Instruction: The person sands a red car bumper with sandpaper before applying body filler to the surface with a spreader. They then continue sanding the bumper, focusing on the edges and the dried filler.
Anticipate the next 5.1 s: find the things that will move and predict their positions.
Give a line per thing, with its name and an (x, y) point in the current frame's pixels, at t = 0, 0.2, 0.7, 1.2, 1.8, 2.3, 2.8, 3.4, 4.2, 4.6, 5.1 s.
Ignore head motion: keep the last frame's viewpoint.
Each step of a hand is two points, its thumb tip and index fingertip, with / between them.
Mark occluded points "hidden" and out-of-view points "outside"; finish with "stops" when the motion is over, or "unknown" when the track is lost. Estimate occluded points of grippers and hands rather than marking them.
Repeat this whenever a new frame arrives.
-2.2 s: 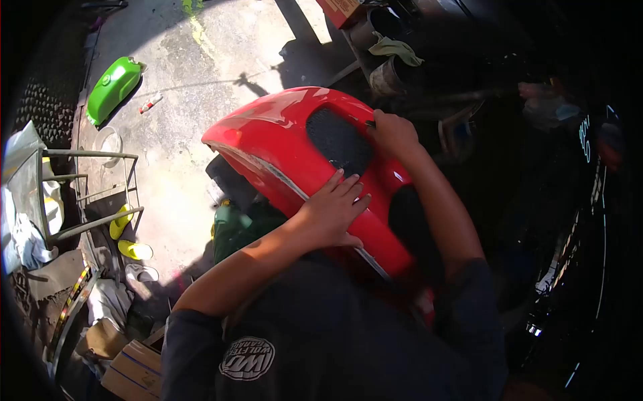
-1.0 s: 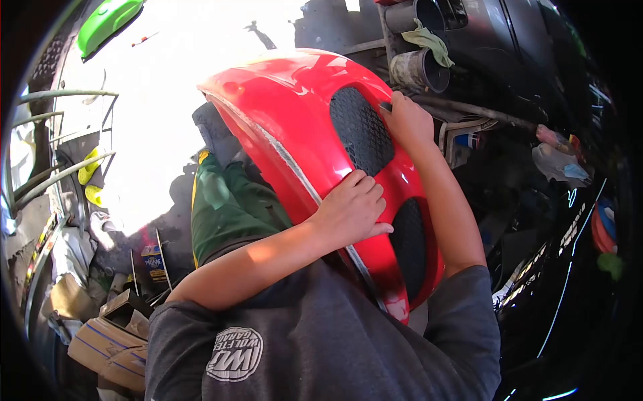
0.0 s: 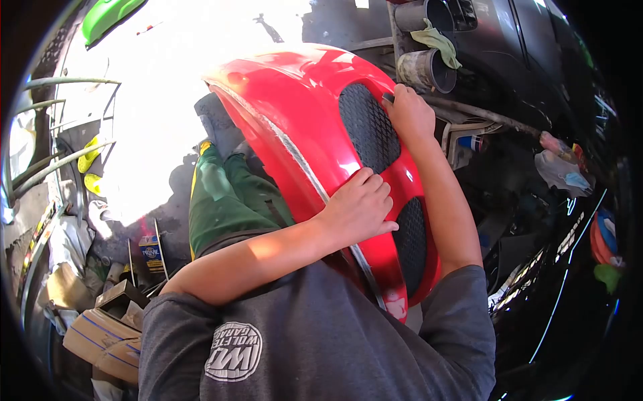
red car bumper: (344, 168) (345, 169) (342, 170) (341, 169) (340, 170) (333, 168) (319, 170) (340, 172) (336, 199) (332, 191) (342, 179)
dark folded sandpaper: (388, 98) (402, 119) (388, 88) (396, 92) (396, 102) (392, 103) (400, 123) (503, 207) hidden hidden hidden
left hand: (392, 227)/(377, 205) (393, 226)/(377, 205) (392, 226)/(377, 204) (392, 226)/(378, 203) (392, 227)/(378, 206) (393, 227)/(381, 204) (395, 228)/(383, 207) (390, 230)/(388, 209) (397, 122)/(415, 108) (391, 120)/(409, 112) (380, 106)/(409, 112)
right hand: (387, 102)/(400, 97) (399, 123)/(412, 116) (383, 93)/(396, 91) (387, 97)/(399, 93) (392, 103)/(405, 100) (390, 106)/(405, 102) (401, 128)/(413, 122) (501, 207)/(506, 203) (231, 297)/(239, 300) (162, 267)/(161, 267) (192, 265)/(194, 266)

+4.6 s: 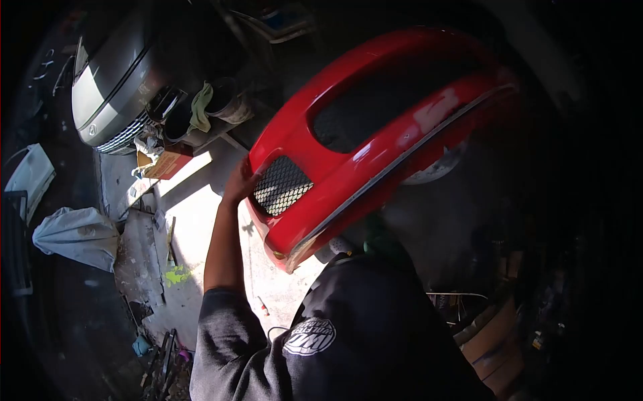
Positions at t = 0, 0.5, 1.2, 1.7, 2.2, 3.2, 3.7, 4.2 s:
red car bumper: (367, 145) (355, 138) (372, 126) (351, 183) stops
dark folded sandpaper: hidden hidden hidden (423, 240) (301, 306) (161, 259) (138, 187) (159, 129)
left hand: (261, 173)/(250, 156) (257, 182)/(251, 156) (304, 210)/(306, 212) (402, 284)/(396, 268) (298, 331)/(290, 321) (164, 281)/(160, 267) (134, 194)/(137, 192) (154, 130)/(158, 128)
right hand: (424, 308)/(427, 307) (419, 286)/(423, 283) (437, 272)/(438, 271) (425, 239)/(423, 233) (297, 304)/(297, 297) (159, 258)/(159, 257) (145, 177)/(149, 176) (145, 138)/(157, 130)

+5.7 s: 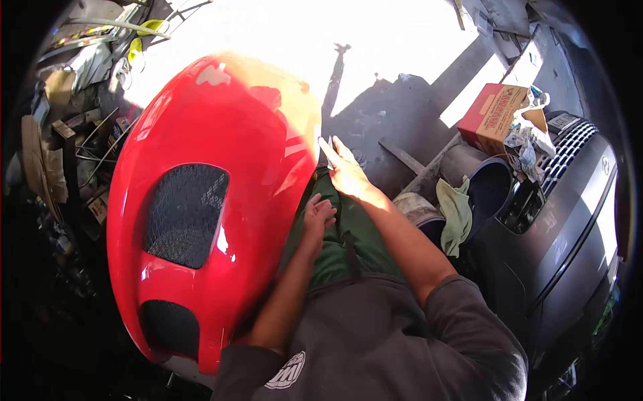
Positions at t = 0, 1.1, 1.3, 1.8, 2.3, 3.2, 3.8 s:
dark folded sandpaper: (327, 152) (320, 151) (317, 157) (322, 142) (316, 123) (316, 135) (312, 168)
left hand: (327, 205)/(319, 195) (307, 176)/(314, 152) (311, 175)/(310, 152) (310, 178)/(309, 152) (300, 179)/(303, 152) (309, 176)/(303, 153) (315, 173)/(313, 152)
right hand: (334, 168)/(321, 139) (314, 160)/(320, 136) (312, 172)/(316, 148) (316, 148)/(317, 129) (312, 130)/(318, 116) (313, 144)/(317, 126) (309, 186)/(315, 159)

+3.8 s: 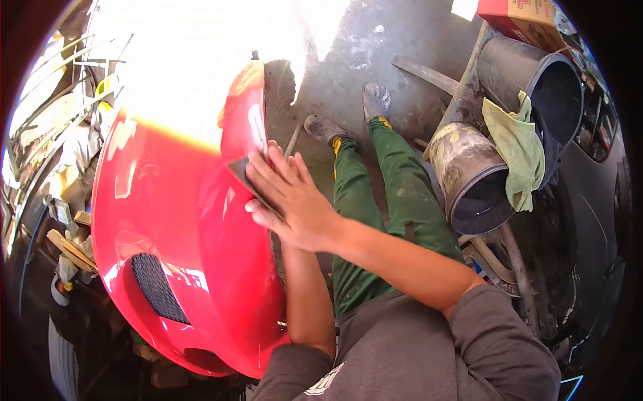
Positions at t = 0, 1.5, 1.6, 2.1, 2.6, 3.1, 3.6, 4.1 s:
dark folded sandpaper: (251, 182) (252, 143) (251, 109) (244, 150) (251, 107) (245, 116) (268, 150) (293, 186)
left hand: (240, 204)/(258, 149) (245, 207)/(259, 152) (244, 202)/(256, 145) (241, 206)/(255, 149) (243, 204)/(255, 148) (244, 204)/(263, 149) (248, 200)/(261, 155) (348, 219)/(344, 204)
right hand: (254, 214)/(254, 166) (253, 164)/(256, 125) (246, 130)/(253, 101) (250, 168)/(247, 130) (246, 141)/(250, 104) (240, 138)/(247, 100) (307, 139)/(282, 101) (319, 216)/(282, 193)

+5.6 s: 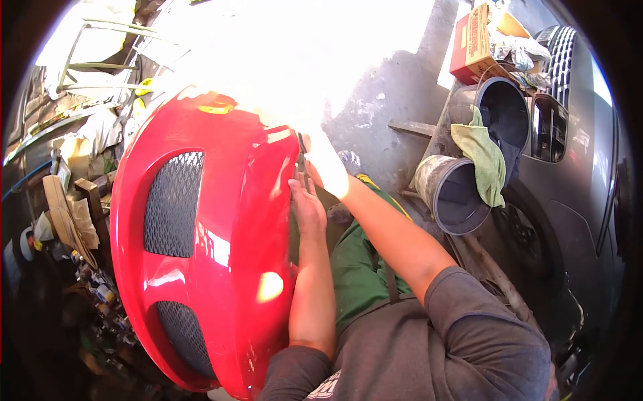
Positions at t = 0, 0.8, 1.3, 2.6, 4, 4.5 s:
dark folded sandpaper: (302, 146) (292, 149) (298, 146) (292, 121) (334, 144) (389, 189)
left hand: (286, 182)/(292, 167) (277, 183)/(301, 157) (285, 184)/(298, 167) (286, 184)/(295, 163) (295, 184)/(300, 172) (356, 222)/(344, 210)
right hand: (302, 153)/(299, 136) (282, 160)/(293, 139) (288, 156)/(295, 137) (283, 125)/(285, 110) (331, 149)/(332, 134) (393, 198)/(384, 175)

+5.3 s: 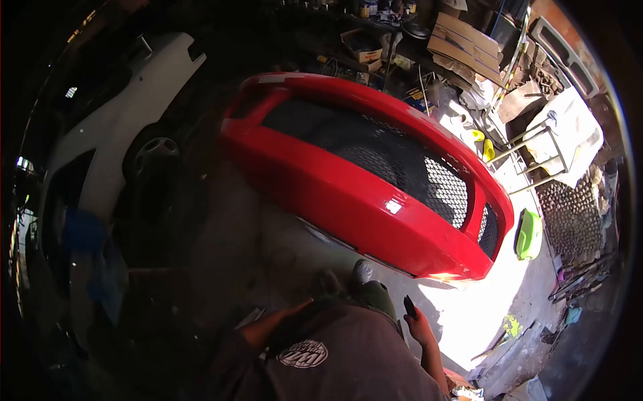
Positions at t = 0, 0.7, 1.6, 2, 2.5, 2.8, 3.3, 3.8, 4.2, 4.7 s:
dark folded sandpaper: (410, 307) (338, 252) (160, 193) (147, 171) (126, 230) (119, 258) (117, 262) (117, 262) hidden hidden
left hand: (316, 302)/(319, 306) (295, 283)/(293, 278) (173, 223)/(181, 226) (144, 172)/(150, 172) (125, 233)/(127, 233) (118, 262)/(121, 263) (123, 276)/(122, 287) (128, 248)/(126, 254) (166, 263)/(169, 269) (145, 237)/(147, 239)
right hand: (405, 317)/(407, 307) (339, 259)/(330, 240) (165, 197)/(164, 187) (147, 178)/(144, 169) (169, 155)/(172, 149) (188, 168)/(195, 162) (165, 181)/(171, 174) (151, 184)/(154, 181) (145, 191)/(146, 190) (192, 186)/(199, 184)

